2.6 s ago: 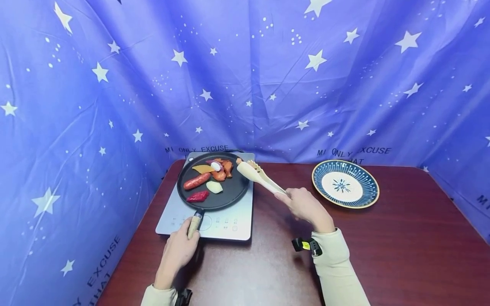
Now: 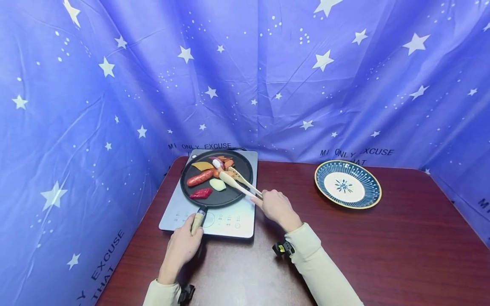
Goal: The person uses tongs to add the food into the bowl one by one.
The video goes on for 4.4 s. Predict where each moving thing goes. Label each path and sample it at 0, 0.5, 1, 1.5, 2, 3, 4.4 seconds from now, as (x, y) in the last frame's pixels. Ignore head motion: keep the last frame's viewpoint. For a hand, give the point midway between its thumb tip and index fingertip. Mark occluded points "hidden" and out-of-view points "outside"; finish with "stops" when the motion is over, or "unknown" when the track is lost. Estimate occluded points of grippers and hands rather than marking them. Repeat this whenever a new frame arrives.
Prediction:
cream kitchen tongs: (247, 189) (250, 190) (255, 186) (293, 181) (334, 195) (374, 207) hidden
right hand: (264, 202) (267, 203) (272, 201) (312, 199) (354, 211) (395, 222) unknown

